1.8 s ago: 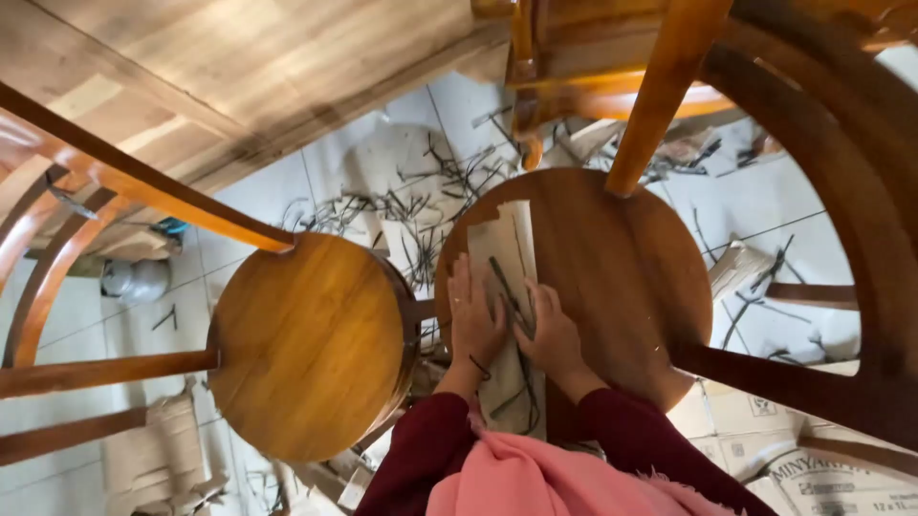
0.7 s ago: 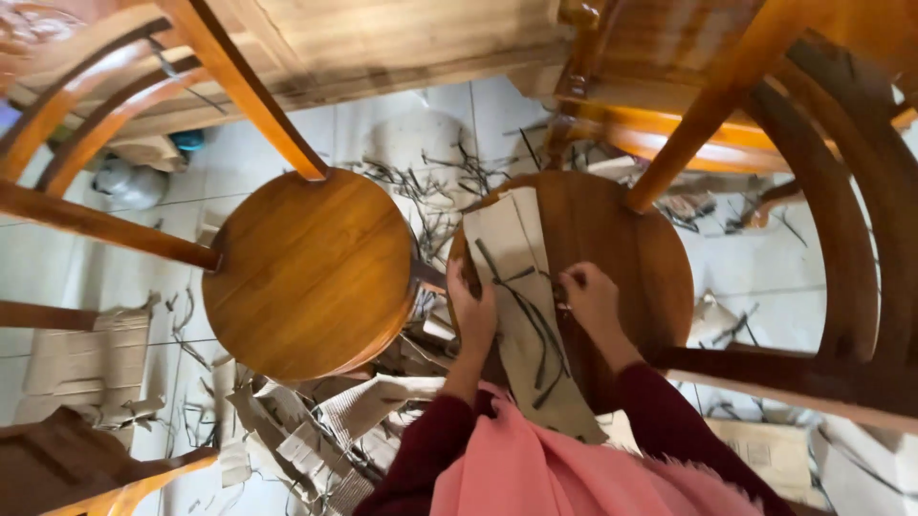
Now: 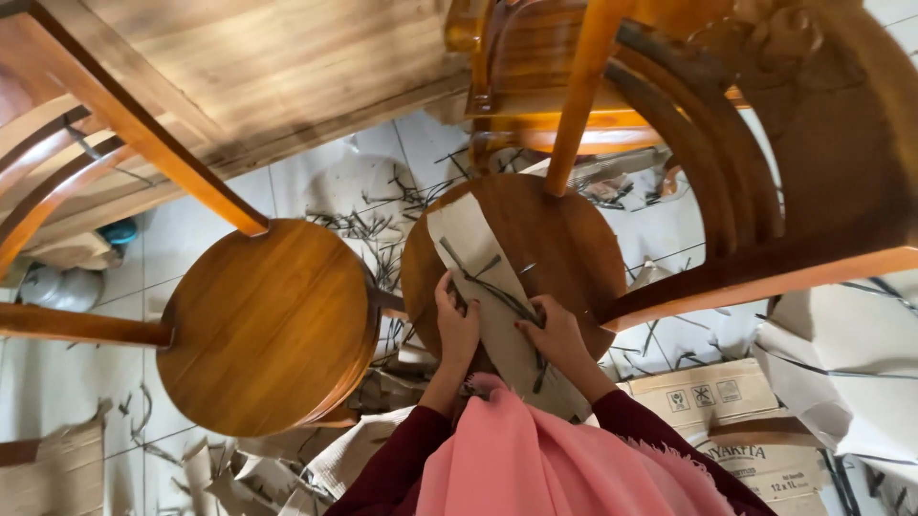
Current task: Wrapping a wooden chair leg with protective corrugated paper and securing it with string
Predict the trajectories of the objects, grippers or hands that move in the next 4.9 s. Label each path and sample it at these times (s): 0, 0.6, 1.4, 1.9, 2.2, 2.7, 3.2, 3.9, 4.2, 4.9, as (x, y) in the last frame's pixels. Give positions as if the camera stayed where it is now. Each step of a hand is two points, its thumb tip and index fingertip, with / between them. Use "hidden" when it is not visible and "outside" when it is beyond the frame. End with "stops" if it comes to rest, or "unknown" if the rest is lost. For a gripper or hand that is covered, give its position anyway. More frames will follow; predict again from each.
wide corrugated paper piece: (495, 294) (486, 212) (619, 263) (725, 280) (741, 272) (765, 275) (761, 275) (755, 271) (762, 266) (773, 266)
narrow corrugated paper strip: (509, 322) (510, 309) (497, 297) stops
black plastic string: hidden hidden hidden hidden hidden hidden hidden (789, 312) (810, 299) hidden
left hand: (475, 302)/(448, 271) (480, 261)/(456, 205) (541, 234)/(539, 162) (687, 246)/(687, 238) (707, 246)/(715, 242) (731, 305)/(730, 249) (729, 301)/(716, 256) (725, 290)/(715, 255) (729, 290)/(720, 251) (742, 314)/(756, 235)
right hand: (517, 322)/(530, 302) (540, 260)/(545, 248) (639, 285)/(641, 280) (707, 306)/(726, 322) (720, 301)/(739, 308) (715, 299)/(717, 301) (597, 347)/(611, 348) (791, 331)/(795, 328) (815, 315)/(809, 315) (845, 257)/(843, 244)

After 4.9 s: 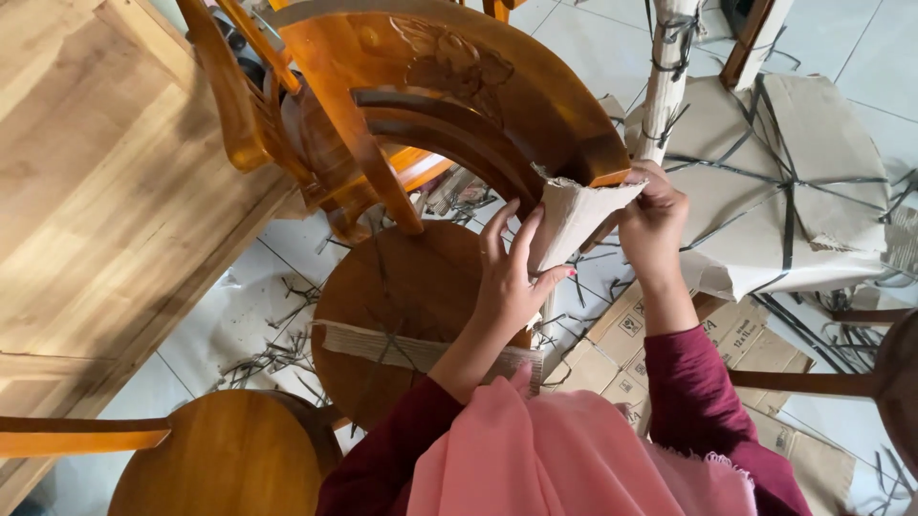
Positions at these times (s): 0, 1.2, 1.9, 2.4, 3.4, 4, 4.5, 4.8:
wide corrugated paper piece: (569, 222) (560, 248) (561, 254) (535, 272) (558, 248) (563, 252) (557, 254) (556, 248)
black plastic string: hidden (654, 191) (669, 169) (663, 165) (606, 196) (623, 220) (616, 222) (612, 224)
left hand: (576, 269)/(541, 209) (575, 270)/(535, 213) (577, 271)/(530, 212) (559, 295)/(516, 257) (572, 266)/(528, 211) (545, 250)/(505, 200) (545, 238)/(513, 196) (544, 235)/(515, 194)
right hand: (611, 187)/(600, 180) (662, 205)/(663, 155) (717, 163)/(715, 172) (693, 182)/(697, 187) (596, 199)/(597, 203) (575, 241)/(610, 242) (584, 246)/(617, 167) (571, 275)/(557, 190)

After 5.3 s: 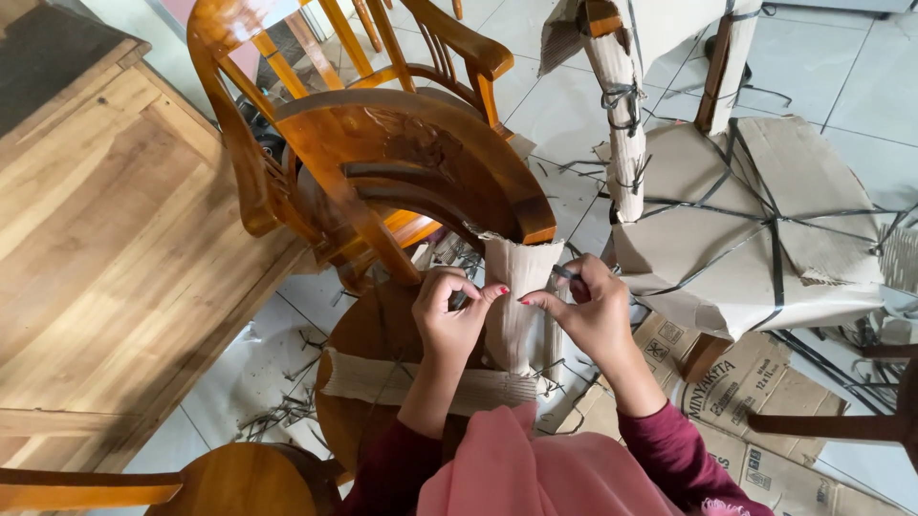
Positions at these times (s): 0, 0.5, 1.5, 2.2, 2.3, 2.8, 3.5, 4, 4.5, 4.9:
wide corrugated paper piece: (516, 294) (517, 284) (513, 285) (511, 302) (513, 301) (517, 274) (516, 286) stops
black plastic string: (562, 272) (546, 272) (534, 302) (533, 305) (532, 304) (541, 308) (523, 312) (520, 296) (523, 311) (523, 293)
left hand: (505, 284)/(471, 302) (506, 298)/(513, 297) (498, 292)/(510, 297) (526, 284)/(535, 275) (525, 287)/(540, 276) (531, 305)/(537, 298) (530, 303)/(542, 298) (516, 289)/(523, 278) (503, 279)/(514, 275) (511, 275)/(510, 260)
right hand: (523, 300)/(564, 284) (523, 291)/(535, 291) (512, 315)/(507, 316) (529, 340)/(535, 336) (527, 342)/(532, 338) (568, 309)/(558, 291) (530, 304)/(521, 306) (526, 322)/(525, 312) (555, 292)/(532, 300) (561, 297)/(530, 296)

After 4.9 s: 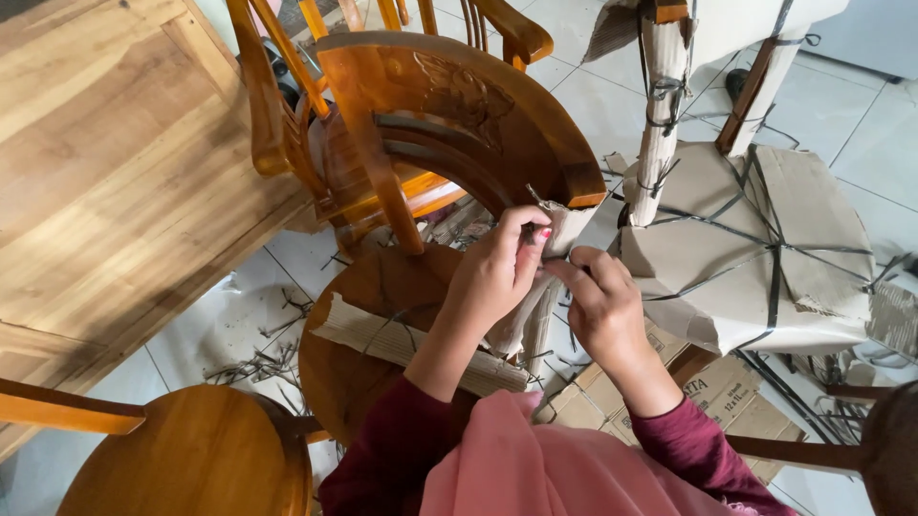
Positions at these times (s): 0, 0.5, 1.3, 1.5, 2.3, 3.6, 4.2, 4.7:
black plastic string: (548, 258) (544, 249) (547, 249) (552, 241) (530, 247) (548, 250) (556, 243) (563, 244)
left hand: (541, 236)/(542, 222) (549, 266)/(548, 261) (508, 230)/(521, 244) (511, 235)/(492, 236) (518, 245)/(516, 220) (545, 244)/(546, 257) (544, 246)/(548, 239) (562, 302)/(577, 237)
right hand: (583, 269)/(552, 264) (568, 259)/(549, 267) (597, 256)/(593, 273) (612, 225)/(606, 240) (614, 228)/(606, 239) (547, 258)/(544, 260) (559, 247)/(561, 249) (563, 251)/(554, 258)

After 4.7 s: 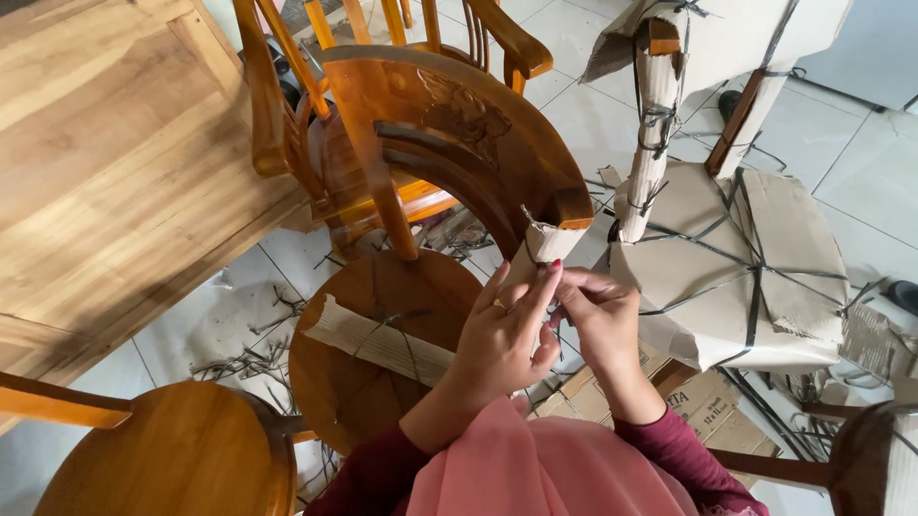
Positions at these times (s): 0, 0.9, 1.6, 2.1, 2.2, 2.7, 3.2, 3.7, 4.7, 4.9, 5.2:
black plastic string: hidden hidden (443, 365) (443, 365) (443, 365) (443, 365) (475, 363) (520, 354) (466, 293) (451, 300) (534, 320)
left hand: (546, 323)/(562, 264) (529, 278)/(525, 265) (465, 292)/(469, 279) (407, 374)/(411, 360) (389, 377)/(391, 366) (381, 369)/(376, 366) (444, 355)/(449, 356) (481, 324)/(478, 327) (486, 273)/(490, 250) (477, 267)/(487, 265) (521, 301)/(511, 295)
right hand: (550, 273)/(541, 280) (558, 279)/(553, 278) (522, 368)/(521, 366) (462, 415)/(451, 357) (462, 418)/(450, 364) (464, 402)/(453, 364) (460, 361)/(457, 332) (538, 344)/(534, 339) (559, 284)/(554, 288) (556, 290)/(554, 298) (547, 307)/(544, 308)

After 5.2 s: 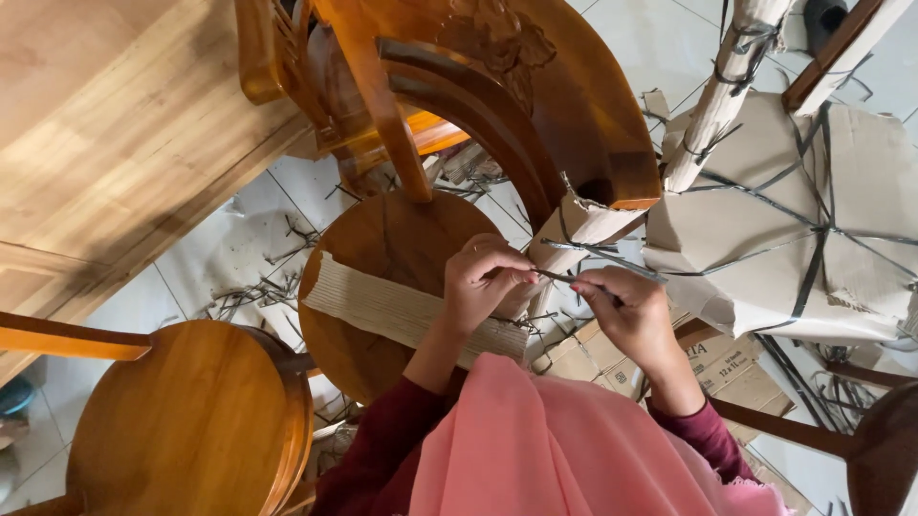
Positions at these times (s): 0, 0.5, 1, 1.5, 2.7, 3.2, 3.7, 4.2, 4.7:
black plastic string: (555, 277) (572, 291) (548, 296) (546, 267) (541, 274) (548, 269) (558, 275) (543, 261) (542, 265)
left hand: (545, 275)/(534, 268) (549, 286)/(558, 289) (544, 287)/(555, 295) (540, 267)/(543, 261) (507, 244)/(519, 260) (493, 241)/(508, 244) (542, 280)/(546, 287) (547, 278)/(542, 284) (533, 272)/(528, 266)
right hand: (575, 280)/(571, 281) (548, 313)/(545, 308) (553, 304)/(552, 296) (558, 289)/(542, 287) (559, 308)/(558, 324) (568, 295)/(567, 299) (566, 298)/(569, 301) (531, 289)/(532, 289) (550, 282)/(541, 285)

